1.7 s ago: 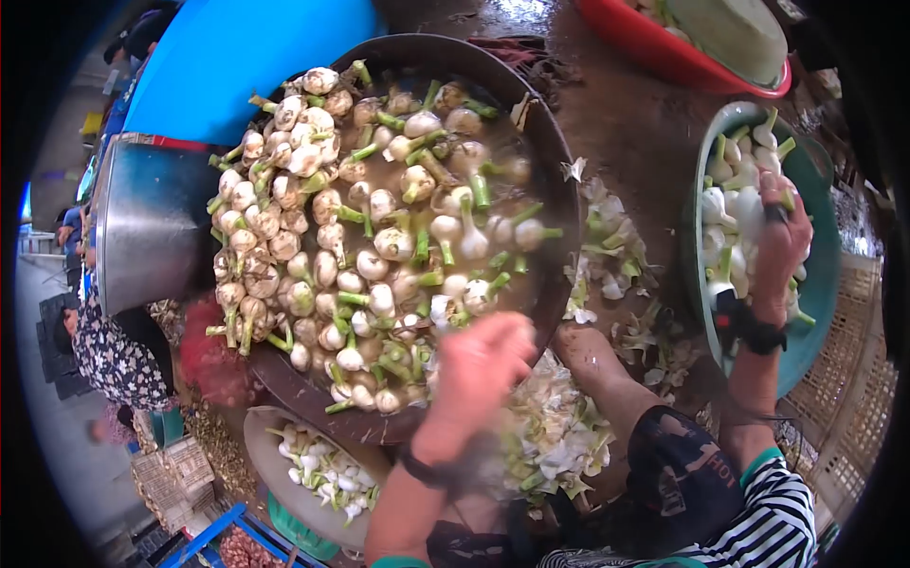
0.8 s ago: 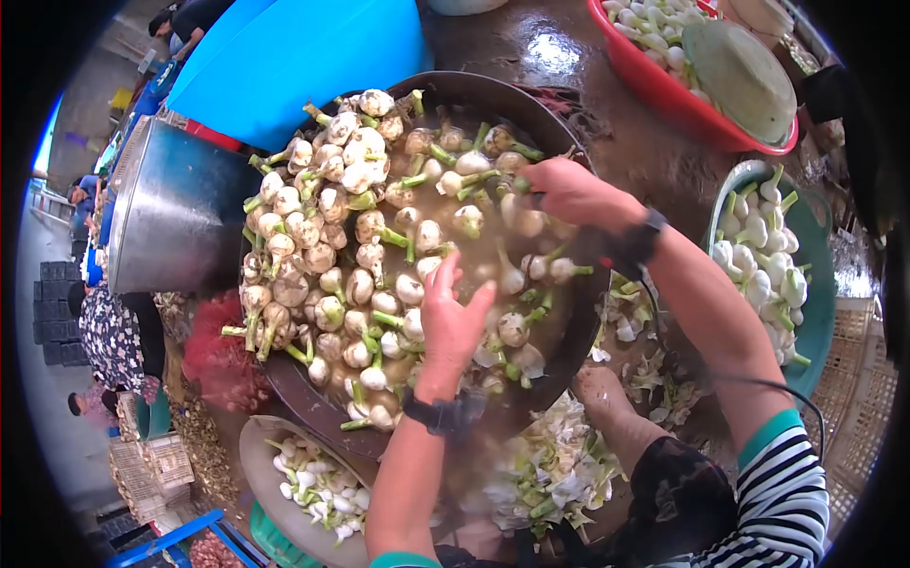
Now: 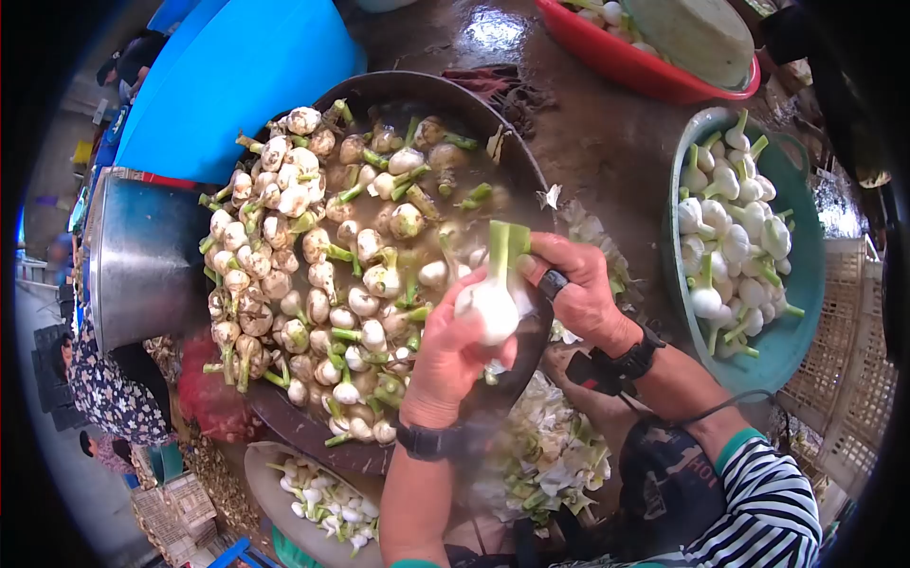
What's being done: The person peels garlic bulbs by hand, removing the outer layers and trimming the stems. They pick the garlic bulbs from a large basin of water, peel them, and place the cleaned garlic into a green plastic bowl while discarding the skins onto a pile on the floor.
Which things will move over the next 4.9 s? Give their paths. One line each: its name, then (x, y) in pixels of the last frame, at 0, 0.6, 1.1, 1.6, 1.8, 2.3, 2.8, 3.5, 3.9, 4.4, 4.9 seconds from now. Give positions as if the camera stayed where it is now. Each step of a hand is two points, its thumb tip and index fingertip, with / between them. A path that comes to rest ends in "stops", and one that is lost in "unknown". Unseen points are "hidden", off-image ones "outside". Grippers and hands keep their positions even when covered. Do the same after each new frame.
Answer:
garlic bulb with green stem: (488, 310) (483, 290) (478, 311) (505, 284) (496, 286) (507, 283) (477, 326) (700, 214) hidden hidden hidden
garlic bulb with thick green stem: (445, 158) (445, 158) (445, 158) (445, 158) (445, 158) (445, 158) (445, 158) (445, 158) (433, 173) (445, 317) (498, 291)
left hand: (462, 300)/(496, 277) (456, 268)/(469, 254) (432, 280)/(466, 262) (457, 269)/(488, 257) (448, 271)/(490, 272) (466, 269)/(494, 250) (431, 313)/(472, 239) (448, 315)/(457, 304) (437, 320)/(444, 305) (471, 332)/(432, 289) (533, 304)/(468, 264)
right hand: (524, 264)/(508, 241) (507, 308)/(496, 296) (625, 238)/(625, 206) (545, 268)/(534, 265) (526, 293)/(523, 273) (541, 313)/(540, 274) (624, 240)/(619, 215) (695, 214)/(688, 169) (443, 181)/(436, 176) (537, 236)/(530, 219) (541, 262)/(522, 224)

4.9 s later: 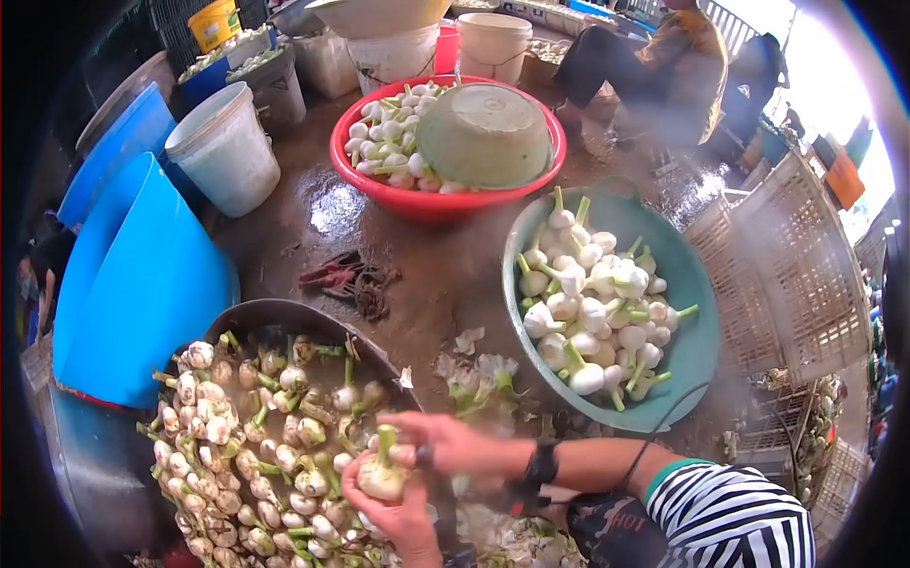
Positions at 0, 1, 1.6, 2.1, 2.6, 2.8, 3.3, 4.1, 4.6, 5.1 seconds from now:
garlic bulb with thick green stem: (381, 474) (401, 472) (390, 477) (407, 487) (423, 473) (429, 463) (432, 456) (429, 445) (435, 438) (438, 469)
left hand: (412, 473)/(355, 461) (416, 485)/(387, 465) (398, 497)/(364, 459) (393, 498)/(384, 465) (395, 482)/(411, 458) (401, 474)/(407, 453) (430, 479)/(428, 465) (444, 474)/(431, 460) (403, 485)/(402, 470) (437, 490)/(437, 482)
right hand: (396, 448)/(381, 418) (435, 456)/(411, 437) (447, 450)/(418, 432) (446, 465)/(414, 450) (464, 448)/(425, 412) (443, 473)/(412, 438) (445, 459)/(421, 430) (442, 436)/(423, 419) (450, 422)/(419, 411) (456, 473)/(425, 450)

